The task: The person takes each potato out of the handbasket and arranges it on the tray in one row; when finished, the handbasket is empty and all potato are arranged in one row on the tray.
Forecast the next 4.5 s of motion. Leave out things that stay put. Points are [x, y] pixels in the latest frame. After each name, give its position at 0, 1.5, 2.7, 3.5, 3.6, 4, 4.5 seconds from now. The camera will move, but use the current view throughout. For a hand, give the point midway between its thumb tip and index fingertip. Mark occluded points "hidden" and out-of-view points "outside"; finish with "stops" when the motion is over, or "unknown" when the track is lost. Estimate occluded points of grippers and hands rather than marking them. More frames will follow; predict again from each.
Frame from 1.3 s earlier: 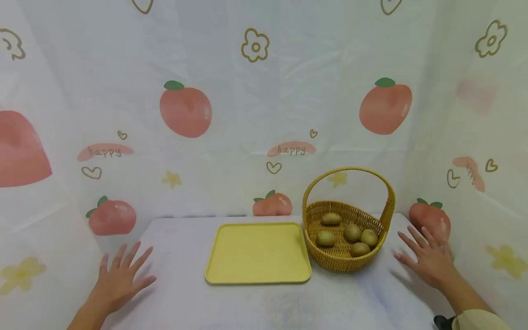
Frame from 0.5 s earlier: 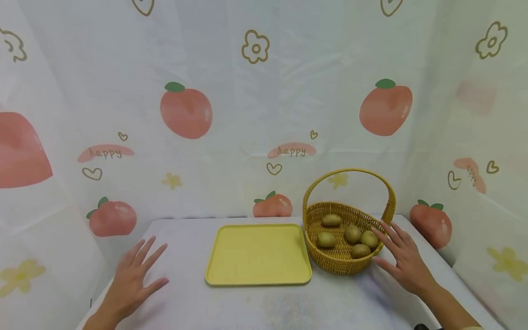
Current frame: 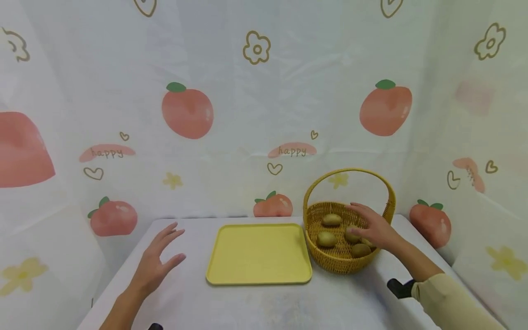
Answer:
potato: [327, 240] [325, 237] [319, 217] [275, 223] [269, 225] [251, 233] [229, 250]
left hand: [181, 244] [208, 265] [209, 270] stops
right hand: [346, 219] [322, 242] [314, 220] [268, 227] [263, 228] [245, 237] [223, 252]

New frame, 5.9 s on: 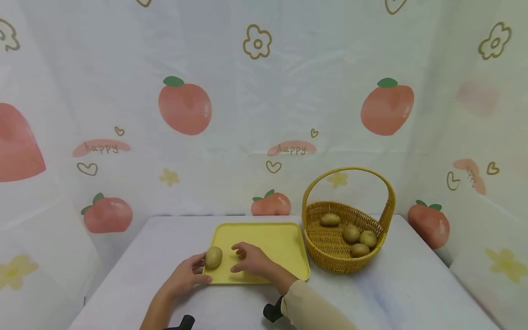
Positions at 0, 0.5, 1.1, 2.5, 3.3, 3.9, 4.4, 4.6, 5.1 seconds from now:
potato: [330, 219] [330, 219] [330, 219] [328, 218] [327, 221] [324, 226] [324, 217] [324, 217] [313, 235]
right hand: [228, 263] [240, 272] [265, 252] [321, 212] [321, 220] [321, 227] [320, 218] [320, 217] [308, 234]

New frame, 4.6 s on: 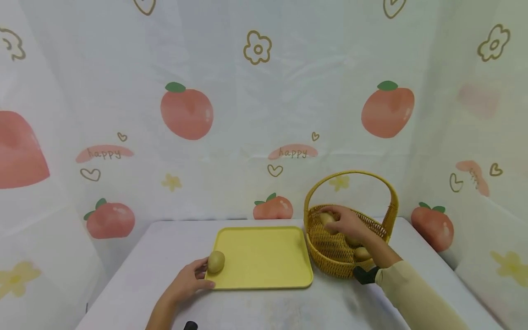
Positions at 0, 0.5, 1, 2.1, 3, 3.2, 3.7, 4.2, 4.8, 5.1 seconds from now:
potato: [327, 220] [315, 238] [279, 250] [233, 261] stops
right hand: [322, 220] [310, 236] [271, 254] [223, 264] [229, 264] [236, 263] [255, 256] [292, 233] [325, 211] [335, 215]

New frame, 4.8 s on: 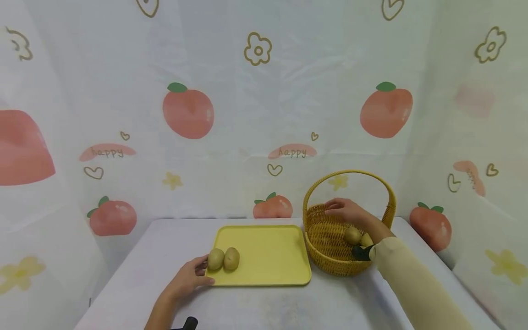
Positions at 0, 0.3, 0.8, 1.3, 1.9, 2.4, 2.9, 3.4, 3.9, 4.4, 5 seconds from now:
potato: [352, 236] [352, 236] [352, 236] [345, 239] [338, 233] [326, 234] [302, 243] [272, 255] [252, 260] [247, 260] [247, 260]
right hand: [324, 210] [334, 214] [336, 225] [334, 241] [329, 234] [319, 238] [293, 249] [263, 258] [245, 258] [239, 259] [241, 257]

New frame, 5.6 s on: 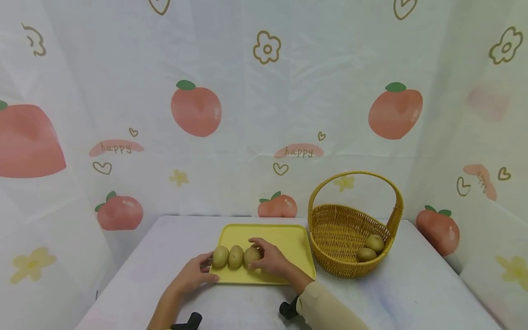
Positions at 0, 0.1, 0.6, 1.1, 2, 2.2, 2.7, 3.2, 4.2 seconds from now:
potato: [366, 255] [366, 255] [366, 255] [366, 255] [366, 255] [366, 255] [362, 255] [338, 254] [332, 244]
right hand: [246, 256] [246, 255] [258, 246] [285, 240] [334, 238] [339, 240] [341, 250] [325, 259] [322, 251]

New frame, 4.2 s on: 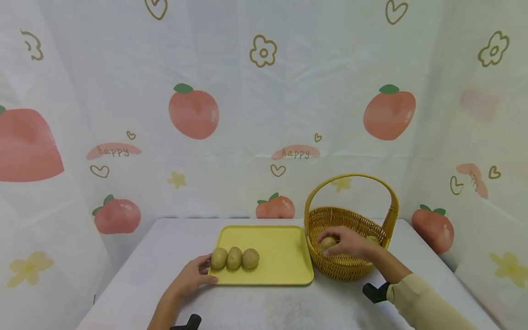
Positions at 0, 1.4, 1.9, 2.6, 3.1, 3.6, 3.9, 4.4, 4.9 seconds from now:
potato: [328, 244] [271, 256] [265, 259] stops
right hand: [319, 251] [263, 261] [259, 260] [260, 261] [261, 261] [261, 262] [261, 262] [270, 255] [304, 245]

